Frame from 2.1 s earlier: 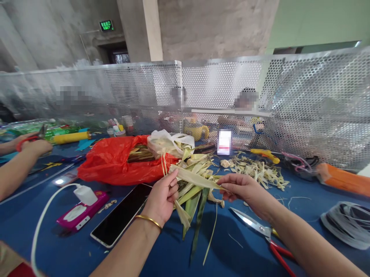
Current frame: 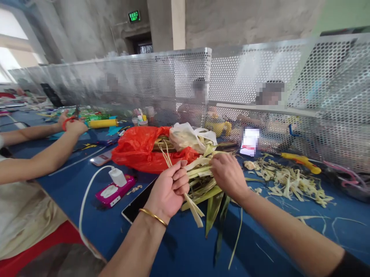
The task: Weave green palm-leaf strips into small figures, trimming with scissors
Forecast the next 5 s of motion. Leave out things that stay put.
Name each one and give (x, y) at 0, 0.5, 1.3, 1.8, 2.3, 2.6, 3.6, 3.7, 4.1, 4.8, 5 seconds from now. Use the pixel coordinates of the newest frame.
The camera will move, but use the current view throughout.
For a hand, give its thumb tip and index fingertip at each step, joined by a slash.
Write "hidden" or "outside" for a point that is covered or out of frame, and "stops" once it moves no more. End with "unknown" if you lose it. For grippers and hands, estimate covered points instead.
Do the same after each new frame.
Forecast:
bundle of palm-leaf strips: (184, 192) (189, 194) (202, 210) (186, 192) (188, 193) (194, 198) (197, 205) (197, 204) (196, 204) (240, 233) (256, 244)
pale palm-leaf piece: (202, 161) (231, 150) (276, 195) (269, 178) hidden hidden hidden hidden hidden hidden hidden
yellow-green palm-leaf strip: hidden hidden hidden hidden hidden hidden hidden hidden hidden (268, 186) (266, 198)
left hand: (182, 163)/(184, 164) (189, 167)/(192, 167) (206, 180)/(210, 183) (188, 167)/(191, 169) (190, 169)/(194, 170) (197, 173)/(199, 176) (200, 176)/(204, 179) (201, 176)/(204, 179) (199, 175)/(202, 178) (261, 195)/(253, 195) (286, 206)/(265, 215)
right hand: (211, 166)/(208, 167) (234, 140)/(231, 144) (305, 204)/(305, 204) (294, 191)/(290, 191) (250, 198)/(245, 197) (247, 180)/(245, 181) (242, 176)/(237, 179) (234, 162)/(229, 163) (231, 157)/(229, 159) (287, 200)/(286, 211) (287, 219)/(285, 230)

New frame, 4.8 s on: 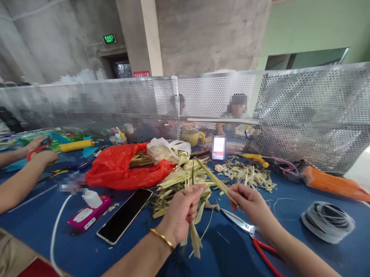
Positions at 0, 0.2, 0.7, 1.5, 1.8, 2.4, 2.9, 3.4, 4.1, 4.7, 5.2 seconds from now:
bundle of palm-leaf strips: (191, 220) (203, 225) (197, 218) (199, 219) (198, 214) (217, 224) (215, 219) (216, 220) (214, 215) (215, 214) (206, 207)
yellow-green palm-leaf strip: (217, 182) (212, 191) (211, 199) (216, 198) (238, 190) (232, 226) (232, 231) (240, 237) (236, 238) (235, 238) (227, 216)
left hand: (205, 189)/(204, 191) (221, 193)/(212, 203) (217, 193)/(210, 202) (215, 188)/(206, 202) (218, 185)/(213, 189) (239, 199)/(234, 211) (239, 201)/(231, 208) (237, 195)/(229, 203) (230, 194)/(226, 204) (230, 194)/(227, 204) (215, 183)/(214, 192)
right hand: (227, 190)/(229, 198) (221, 202)/(225, 211) (216, 210)/(222, 217) (228, 209)/(218, 206) (255, 183)/(252, 185) (238, 189)/(240, 194) (233, 193)/(236, 201) (231, 195)/(234, 201) (229, 196)/(232, 202) (230, 197)/(231, 204) (218, 207)/(217, 216)

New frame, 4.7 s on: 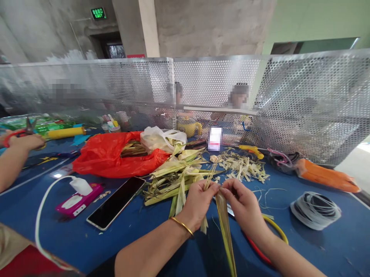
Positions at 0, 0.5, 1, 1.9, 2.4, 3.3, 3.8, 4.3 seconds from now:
bundle of palm-leaf strips: (206, 203) (197, 196) (162, 199) (166, 200) (194, 208) (214, 210) (212, 211) (224, 229)
yellow-green palm-leaf strip: (224, 226) (217, 205) hidden hidden hidden hidden hidden hidden
narrow pale palm-leaf strip: hidden hidden (207, 170) (187, 142) (212, 188) (232, 197) (250, 189) (243, 226)
left hand: (223, 184)/(218, 194) (208, 173)/(207, 182) (162, 173)/(163, 174) (169, 173)/(173, 173) (210, 175)/(207, 180) (229, 179)/(225, 182) (223, 179)/(222, 185) (243, 203)/(251, 212)
right hand: (222, 187)/(223, 193) (210, 196)/(208, 205) (216, 170)/(214, 175) (196, 144)/(198, 151) (218, 194)/(224, 207) (246, 210)/(246, 222) (289, 193)/(292, 199) (250, 201)/(259, 208)

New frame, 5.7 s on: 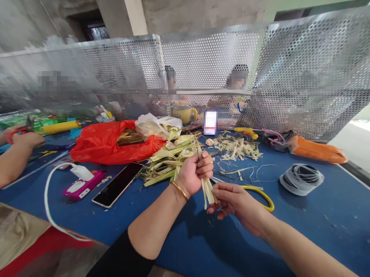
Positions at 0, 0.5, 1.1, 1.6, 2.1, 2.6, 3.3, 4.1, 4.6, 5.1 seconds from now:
bundle of palm-leaf strips: (204, 175) (207, 177) (224, 154) (229, 177) (219, 181) (218, 188) (222, 187) (217, 188) (210, 182) (206, 178)
red and yellow scissors: (238, 190) (238, 190) (238, 190) (238, 190) (238, 190) (238, 190) (238, 190) (238, 190) (235, 191) (241, 177)
left hand: (207, 154)/(202, 157) (208, 150)/(208, 160) (218, 159)/(216, 166) (235, 177)/(230, 190) (232, 166)/(235, 179) (235, 171)/(232, 181) (242, 176)/(237, 190) (236, 171)/(230, 185) (230, 166)/(226, 177) (225, 159)/(224, 169)
right hand: (211, 189)/(211, 197) (204, 193)/(206, 204) (230, 168)/(231, 180) (230, 177)/(236, 184) (240, 168)/(233, 151) (236, 170)/(224, 160) (234, 171)/(235, 177) (233, 170)/(233, 178) (253, 200)/(242, 191) (252, 195)/(239, 176)

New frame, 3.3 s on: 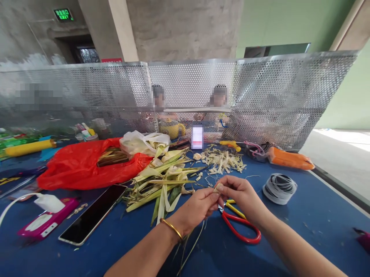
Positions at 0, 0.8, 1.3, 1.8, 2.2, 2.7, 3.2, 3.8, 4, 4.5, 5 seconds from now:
bundle of palm-leaf strips: (207, 205) (203, 205) (196, 199) (192, 196) (190, 194) (193, 196) (193, 196) (193, 196) (192, 195) (192, 197) (196, 199)
red and yellow scissors: (222, 208) (222, 208) (222, 206) (227, 190) (227, 192) (227, 195) (227, 197) (225, 196) (225, 197) (227, 190) (222, 208)
left hand: (224, 191)/(222, 206) (219, 186)/(216, 201) (213, 181)/(211, 192) (208, 175)/(209, 184) (206, 175)/(203, 184) (209, 177)/(206, 188) (210, 179)/(208, 187) (209, 178)/(207, 187) (208, 177)/(208, 186) (208, 175)/(209, 186) (200, 168)/(198, 179)
right hand: (217, 186)/(218, 192) (217, 185)/(217, 194) (239, 214)/(229, 205) (238, 209)/(225, 190) (229, 220)/(225, 193) (225, 212)/(223, 195) (227, 213)/(221, 197) (224, 212)/(220, 198) (224, 212)/(220, 204) (225, 204)/(223, 192) (232, 213)/(230, 210)

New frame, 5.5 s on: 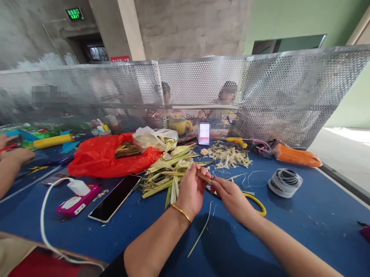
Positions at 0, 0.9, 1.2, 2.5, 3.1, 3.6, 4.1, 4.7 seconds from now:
bundle of palm-leaf strips: (207, 179) (223, 187) (221, 190) (217, 188) (212, 197) (211, 197) (212, 199) (214, 208)
coil of grey wire: (285, 182) (285, 182) (285, 182) (285, 182) (285, 182) (285, 182) (285, 182) (272, 184)
left hand: (198, 161)/(199, 169) (234, 180)/(234, 193) (231, 186)/(231, 198) (226, 181)/(227, 190) (224, 180)/(223, 185) (223, 180)/(223, 186) (224, 182)/(224, 188) (228, 193)/(228, 198)
right hand: (209, 181)/(210, 194) (229, 188)/(226, 194) (241, 180)/(246, 192) (250, 170)/(246, 171) (258, 186)/(255, 188) (272, 193)/(265, 191) (266, 194)/(259, 197) (223, 219)/(222, 224)

